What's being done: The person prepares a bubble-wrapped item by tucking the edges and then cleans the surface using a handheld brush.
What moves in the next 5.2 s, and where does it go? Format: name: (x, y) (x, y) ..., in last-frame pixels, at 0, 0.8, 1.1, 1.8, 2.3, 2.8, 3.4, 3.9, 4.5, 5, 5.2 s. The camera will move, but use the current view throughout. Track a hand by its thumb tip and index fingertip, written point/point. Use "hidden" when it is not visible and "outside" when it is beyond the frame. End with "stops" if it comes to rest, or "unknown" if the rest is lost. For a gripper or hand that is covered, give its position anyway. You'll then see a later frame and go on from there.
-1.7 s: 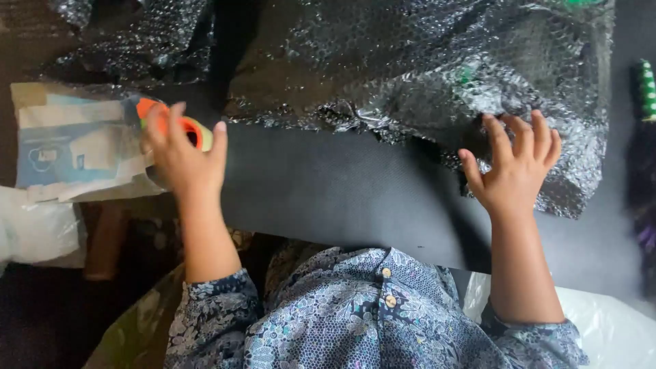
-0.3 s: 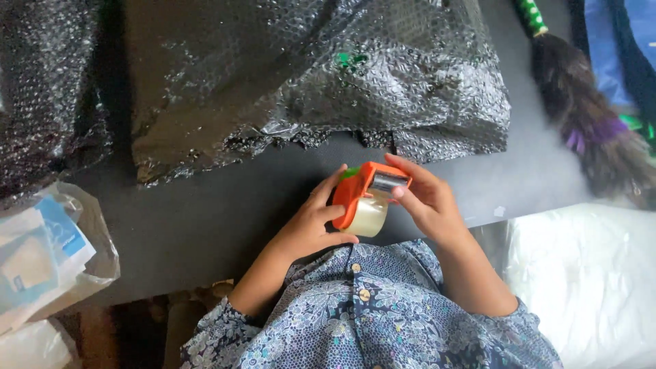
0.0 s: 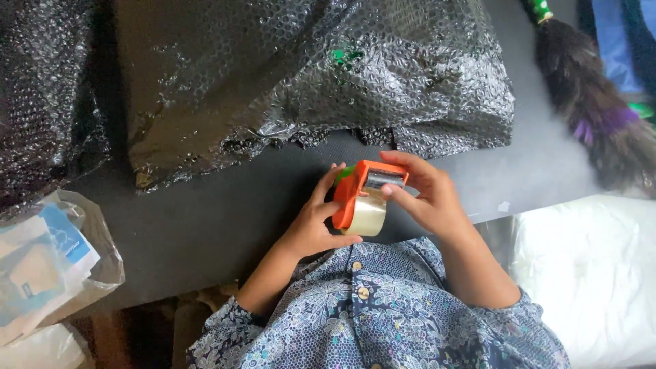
orange and green tape dispenser: (364, 198) (376, 185) (376, 185) (376, 192) (379, 203) (379, 190) (378, 195) (379, 202) (377, 197) (374, 186) (371, 190)
left hand: (362, 241)/(359, 201) (371, 230)/(366, 212) (373, 230)/(360, 217) (380, 246)/(357, 222) (385, 249)/(363, 223) (379, 232)/(359, 210) (383, 241)/(358, 213) (365, 236)/(368, 211) (379, 239)/(359, 202) (380, 230)/(359, 191) (356, 223)/(338, 174)
right hand: (382, 190)/(385, 155) (401, 161)/(411, 172) (403, 164)/(414, 171) (409, 188)/(424, 193) (417, 205)/(427, 209) (421, 223)/(428, 238) (431, 205)/(451, 222) (460, 136)/(491, 133) (442, 139)/(478, 134) (435, 187)/(475, 186) (434, 156)/(472, 159)

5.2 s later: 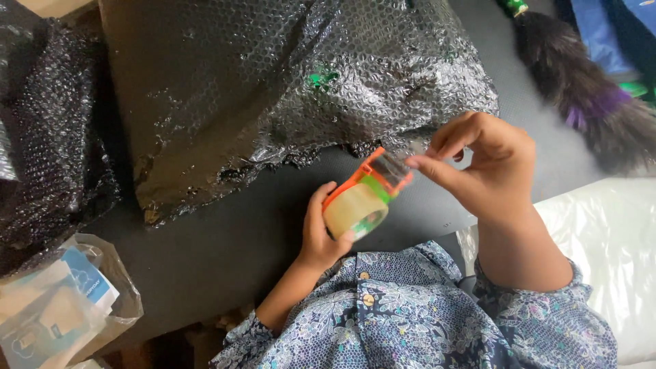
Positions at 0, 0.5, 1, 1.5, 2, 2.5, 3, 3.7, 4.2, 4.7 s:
orange and green tape dispenser: (363, 199) (365, 203) (359, 184) (376, 205) (379, 217) (378, 217) (378, 226) (378, 230) (379, 231) (379, 236)
left hand: (351, 233)/(330, 186) (339, 202)/(338, 185) (367, 207)/(335, 161) (370, 227)/(353, 185) (369, 249)/(372, 224) (371, 256)/(367, 235) (368, 261)/(366, 229) (367, 267)/(360, 249) (368, 270)/(362, 250) (370, 277)/(361, 260)
right hand: (410, 161)/(446, 161) (399, 140)/(429, 142) (388, 122)/(417, 122) (437, 138)/(468, 139) (467, 162)/(492, 163) (446, 165)/(462, 160) (428, 180)/(441, 176) (419, 175)/(434, 145) (424, 176)/(443, 143) (408, 196)/(422, 171)

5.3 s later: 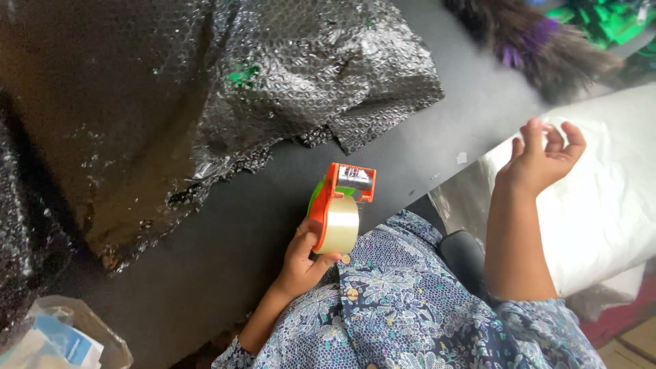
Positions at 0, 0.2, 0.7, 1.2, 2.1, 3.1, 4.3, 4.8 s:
clear tape strip: hidden hidden hidden hidden hidden hidden (380, 158) (509, 139)
left hand: (338, 255)/(331, 240) (337, 254)/(332, 238) (339, 250)/(340, 231) (342, 247)/(339, 225) (354, 251)/(343, 235) (341, 258)/(331, 227) (336, 253)/(331, 238) (333, 250)/(330, 234)
right hand: (530, 124)/(559, 129) (542, 118)/(564, 131) (531, 117)/(558, 130) (421, 144)/(446, 117) (359, 180)/(364, 185) (399, 153)/(422, 153) (387, 154)/(410, 150) (514, 134)/(524, 155)

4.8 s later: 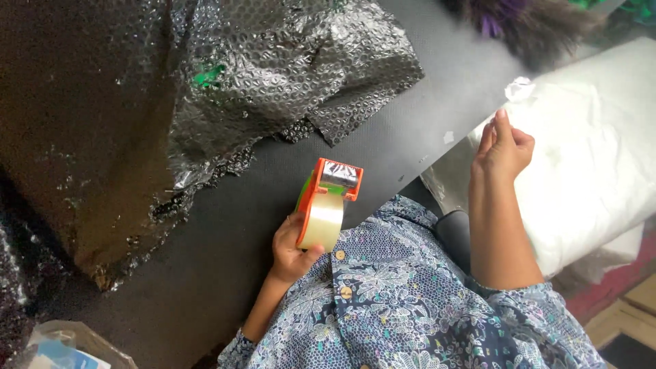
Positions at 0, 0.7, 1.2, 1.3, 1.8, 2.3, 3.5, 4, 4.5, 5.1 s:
left hand: (326, 250)/(323, 233) (328, 251)/(324, 231) (328, 248)/(321, 228) (328, 247)/(320, 229) (336, 243)/(325, 230) (340, 241)/(326, 230) (338, 253)/(317, 236) (332, 244)/(314, 235) stops
right hand: (500, 110)/(513, 131) (476, 119)/(498, 136) (397, 169)/(415, 147) (371, 170)/(382, 144) (327, 170)/(333, 165) (336, 177)/(339, 180) (360, 167)/(380, 160) (352, 136)/(366, 134) (343, 166)/(367, 160) (330, 156)/(345, 154)

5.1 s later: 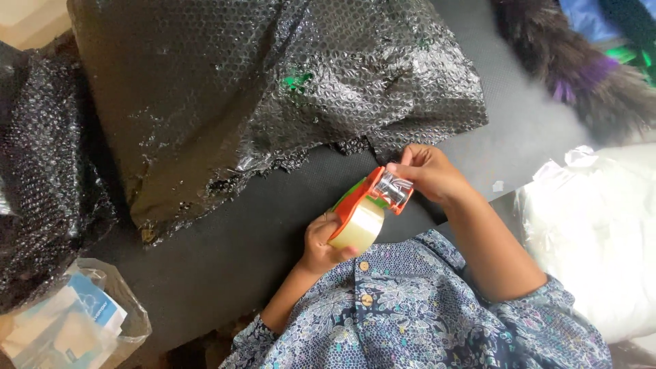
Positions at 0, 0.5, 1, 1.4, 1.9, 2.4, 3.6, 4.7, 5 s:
clear tape strip: (395, 169) (459, 175) (536, 184) (515, 179) stops
left hand: (362, 253)/(348, 239) (359, 254)/(350, 238) (356, 249)/(351, 238) (356, 249)/(351, 235) (356, 253)/(353, 228) (370, 255)/(359, 238) (376, 261)/(352, 244) (362, 259)/(349, 242) (364, 258)/(350, 243)
right hand: (383, 170)/(397, 172) (463, 175)/(476, 165) (537, 190)/(562, 155) (522, 180)/(548, 162) (557, 167)/(586, 163) (389, 192)/(393, 166) (406, 213)/(421, 211) (390, 156)/(407, 155) (381, 163)/(395, 159)

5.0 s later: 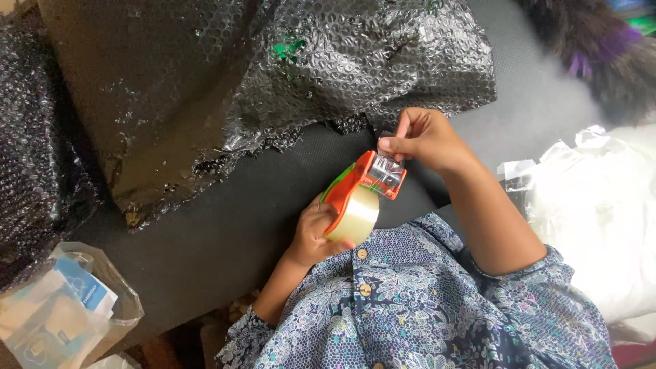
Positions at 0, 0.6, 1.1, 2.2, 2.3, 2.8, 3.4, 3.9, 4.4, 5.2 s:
orange and green tape dispenser: (358, 201) (361, 203) (355, 200) (357, 195) (353, 196) (159, 237) (164, 235) (152, 256) stops
black bubble-wrapped package: (266, 72) (266, 72) (266, 72) (266, 72) (266, 72) (266, 72) (307, 83) (304, 73) (305, 69) (301, 74)
clear tape strip: hidden (394, 159) (461, 135) (479, 164) (480, 166) hidden hidden hidden hidden (531, 203)
left hand: (360, 246)/(345, 229) (362, 248)/(344, 232) (362, 247)/(345, 227) (358, 240)/(349, 225) (356, 242)/(345, 223) (195, 244)/(184, 254) (211, 217)/(172, 227) (299, 136)/(301, 124) (312, 130)/(305, 115) (288, 120)/(294, 112)
right hand: (380, 146)/(394, 142) (384, 152)/(401, 151) (444, 144)/(453, 130) (487, 167)/(488, 154) (486, 167)/(491, 138) (447, 164)/(447, 140) (317, 132)/(316, 131) (322, 119)/(320, 116) (323, 121)/(320, 116) (322, 96)/(331, 101)

